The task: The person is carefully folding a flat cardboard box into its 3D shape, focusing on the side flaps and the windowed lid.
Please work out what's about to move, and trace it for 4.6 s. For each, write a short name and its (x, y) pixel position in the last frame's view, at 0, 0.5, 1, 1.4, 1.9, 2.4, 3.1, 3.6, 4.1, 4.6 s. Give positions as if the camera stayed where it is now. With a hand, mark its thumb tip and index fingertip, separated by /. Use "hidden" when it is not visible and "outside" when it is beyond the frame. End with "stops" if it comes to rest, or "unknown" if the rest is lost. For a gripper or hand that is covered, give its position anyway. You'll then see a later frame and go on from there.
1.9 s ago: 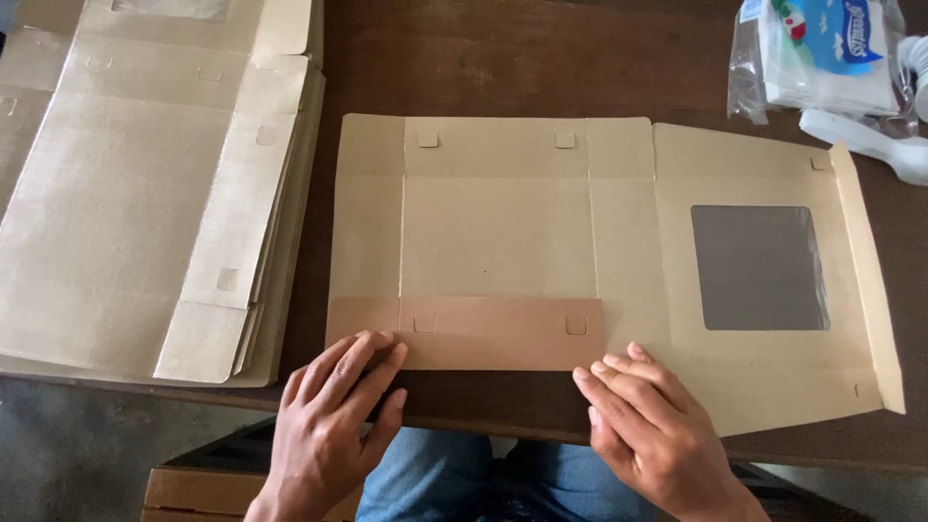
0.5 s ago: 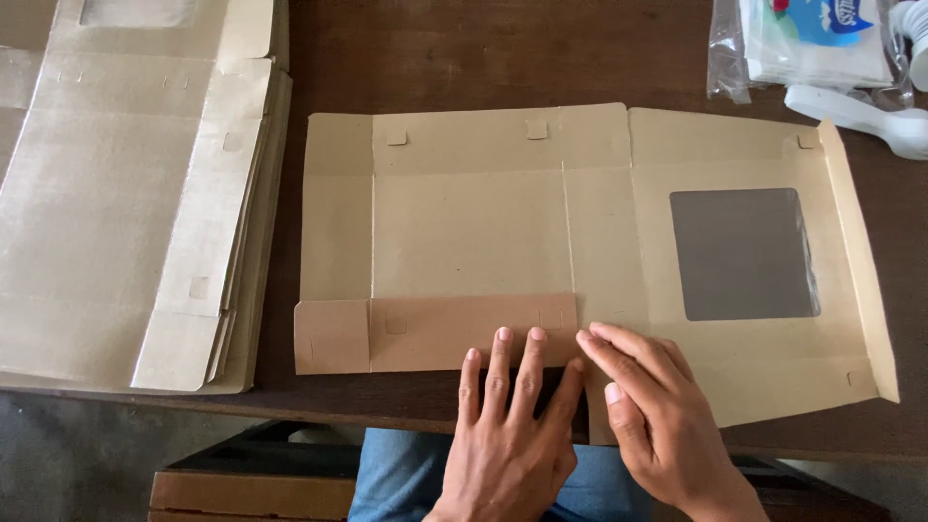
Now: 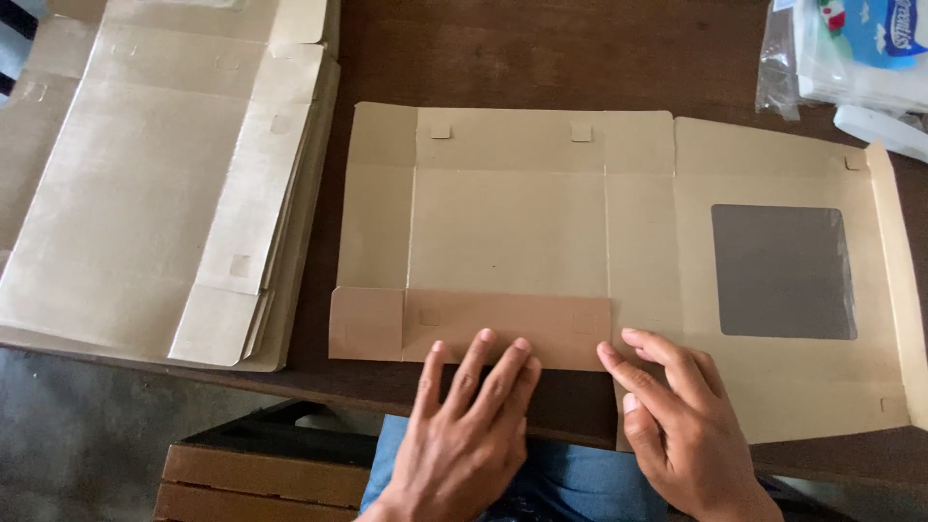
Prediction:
flat cardboard box with windowed lid: (642, 238) (630, 236) (608, 235) (591, 235) (606, 235) (634, 236) (640, 241) (639, 239) (633, 235) (628, 236)
left hand: (513, 413)/(535, 361) (407, 401)/(421, 348) (376, 377)/(400, 330) (373, 371)/(396, 327) (371, 368)/(398, 331) (404, 392)/(407, 332) (636, 454)/(615, 382) (630, 355)/(600, 361) (610, 331)/(618, 288) (595, 317)/(628, 314)
right hand: (639, 398)/(606, 352) (640, 393)/(607, 352) (592, 402)/(574, 353) (440, 402)/(423, 351) (461, 404)/(442, 356) (586, 413)/(569, 364) (682, 431)/(689, 326) (690, 385)/(683, 335) (665, 360)/(691, 306) (643, 381)/(618, 357)

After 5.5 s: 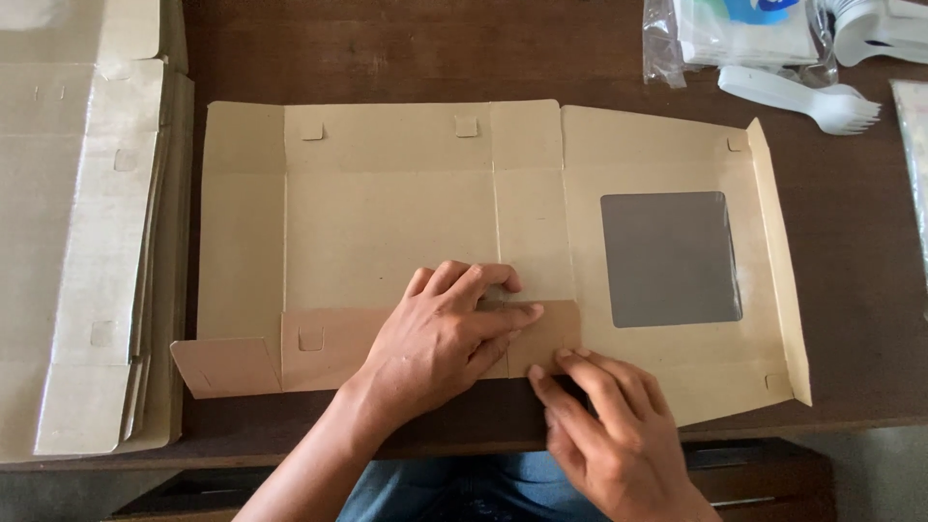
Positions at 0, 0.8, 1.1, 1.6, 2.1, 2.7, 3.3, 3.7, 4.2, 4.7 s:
left hand: (513, 331)/(537, 317) (512, 332)/(535, 318) (528, 337)/(538, 317) (590, 358)/(545, 319) (564, 370)/(544, 317) (520, 365)/(540, 324) (504, 347)/(537, 324) (519, 352)/(537, 322) (533, 373)/(540, 323) (546, 394)/(542, 318)
right hand: (558, 397)/(534, 375) (592, 398)/(570, 369) (609, 399)/(583, 368) (637, 399)/(604, 358) (638, 396)/(605, 359) (633, 403)/(601, 369) (529, 431)/(528, 375) (590, 426)/(583, 373) (702, 437)/(737, 352) (716, 448)/(771, 354)

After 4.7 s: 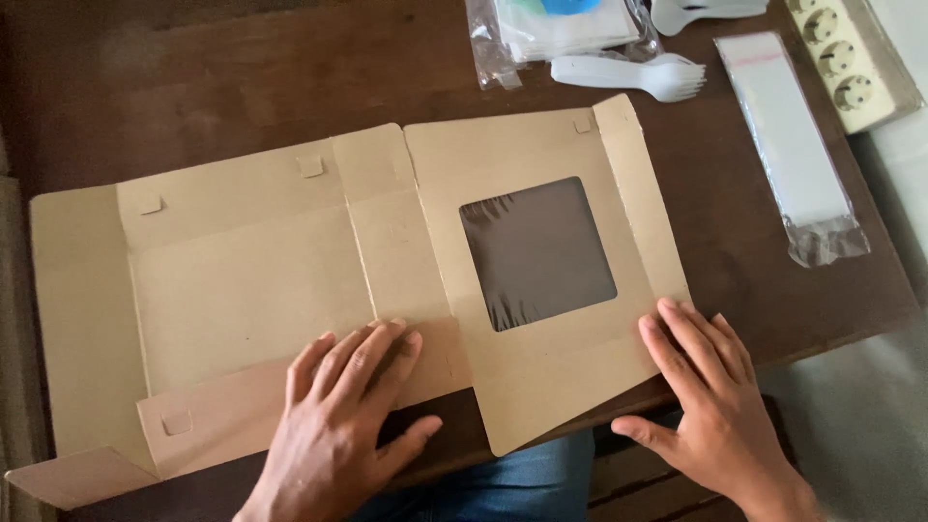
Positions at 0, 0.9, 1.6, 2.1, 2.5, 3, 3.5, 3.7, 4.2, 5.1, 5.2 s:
flat cardboard box with windowed lid: (399, 261) (413, 261) (150, 277) (134, 275) (133, 275) (139, 273) (147, 270) (148, 270) (147, 270) (137, 275) (135, 272)
left hand: (436, 417)/(413, 342) outside/(57, 516) unknown
right hand: (614, 426)/(644, 323) (637, 404)/(661, 330) (430, 385)/(426, 318) (430, 377)/(427, 312) (444, 361)/(434, 313) (434, 324)/(447, 312) (432, 308)/(461, 293) (431, 307)/(462, 290) (422, 308)/(451, 269) (411, 305)/(416, 307) (417, 312)/(412, 307)

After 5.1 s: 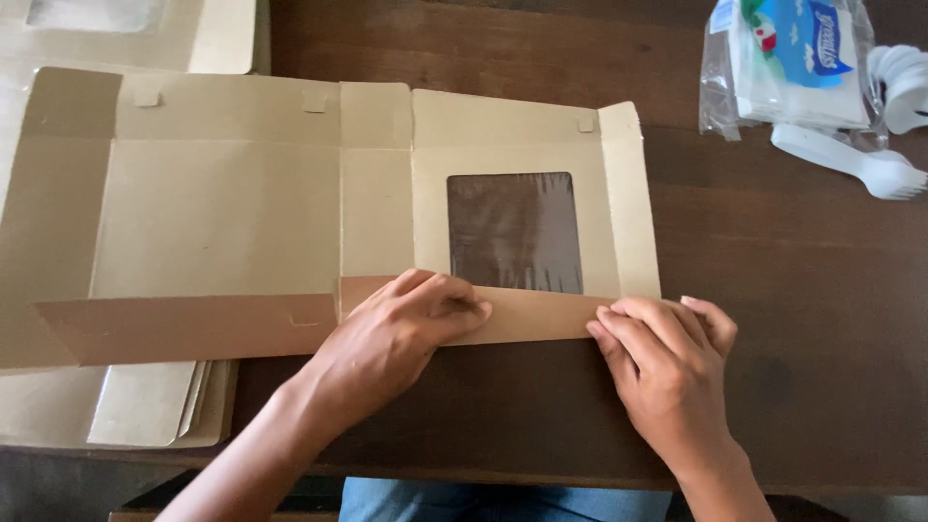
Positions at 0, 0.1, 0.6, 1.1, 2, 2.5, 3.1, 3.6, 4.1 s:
flat cardboard box with windowed lid: (377, 215) (375, 211) (374, 214) (370, 213) (378, 212) (382, 210) (392, 214) stops
left hand: (436, 320)/(484, 313) (438, 313)/(481, 316) (449, 316)/(467, 309) (443, 309)/(461, 309) (450, 308)/(462, 311) (454, 311)/(463, 317) (480, 331)/(493, 312) (606, 394)/(636, 331) (596, 392)/(625, 330)
right hand: (598, 319)/(602, 323) (601, 328)/(600, 321) (538, 357)/(521, 330) (437, 373)/(412, 339) (545, 359)/(522, 334) (640, 358)/(602, 331) (669, 348)/(629, 328) (683, 352)/(636, 310) (679, 348)/(632, 315)

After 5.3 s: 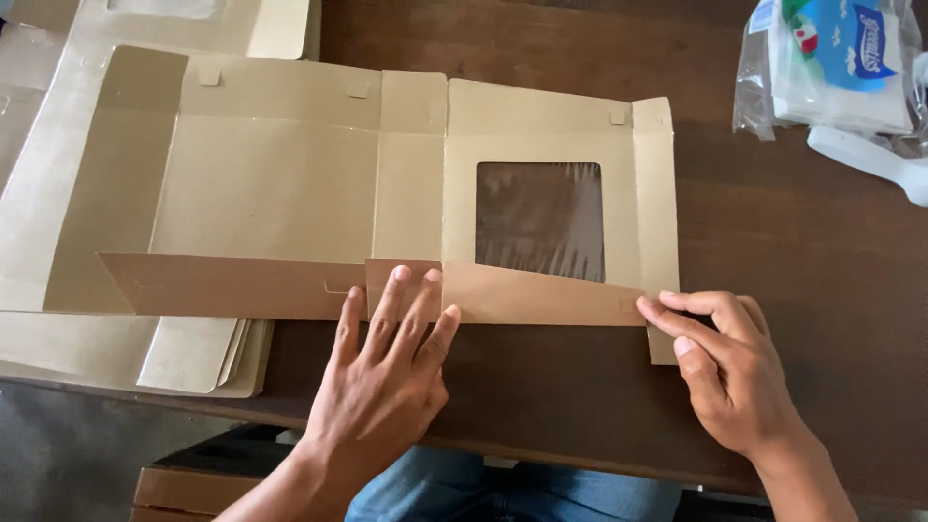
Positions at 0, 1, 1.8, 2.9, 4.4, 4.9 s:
flat cardboard box with windowed lid: (409, 196) (397, 198) (410, 192) (430, 187) (423, 191) (422, 192)
left hand: (427, 365)/(453, 309) (403, 342)/(438, 299) (400, 341)/(445, 300) (618, 367)/(643, 314) (653, 307)/(627, 296) (653, 296)/(626, 277)
right hand: (690, 337)/(648, 307) (478, 381)/(463, 322) (588, 371)/(578, 321) (688, 368)/(682, 314) (675, 311)/(687, 308) (683, 318)/(690, 296)

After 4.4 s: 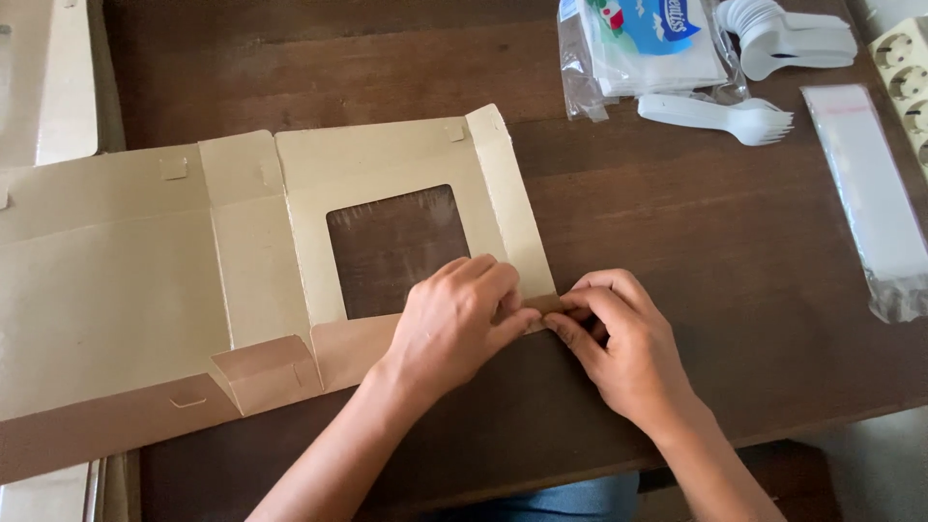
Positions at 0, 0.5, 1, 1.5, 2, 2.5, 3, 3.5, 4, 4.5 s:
flat cardboard box with windowed lid: (258, 267) (258, 268) (256, 266) (260, 257) (257, 258) (258, 259) (258, 260) (258, 259) (260, 256) (261, 248)
left hand: (529, 315)/(501, 312) (530, 301)/(498, 292) (527, 299)/(502, 289) (514, 290)/(515, 286) (507, 299)/(513, 276) (507, 298)/(513, 275) (508, 299)/(514, 276) (510, 294)/(517, 304) (517, 308)/(518, 311) (527, 301)/(516, 306)
right hand: (552, 312)/(563, 305) (558, 319)/(558, 295) (546, 309)/(545, 295) (543, 327)/(556, 319) (539, 309)/(539, 303) (532, 304)/(532, 295) (534, 303)/(532, 288) (539, 302)/(543, 283) (559, 358)/(535, 325) (562, 350)/(543, 321)

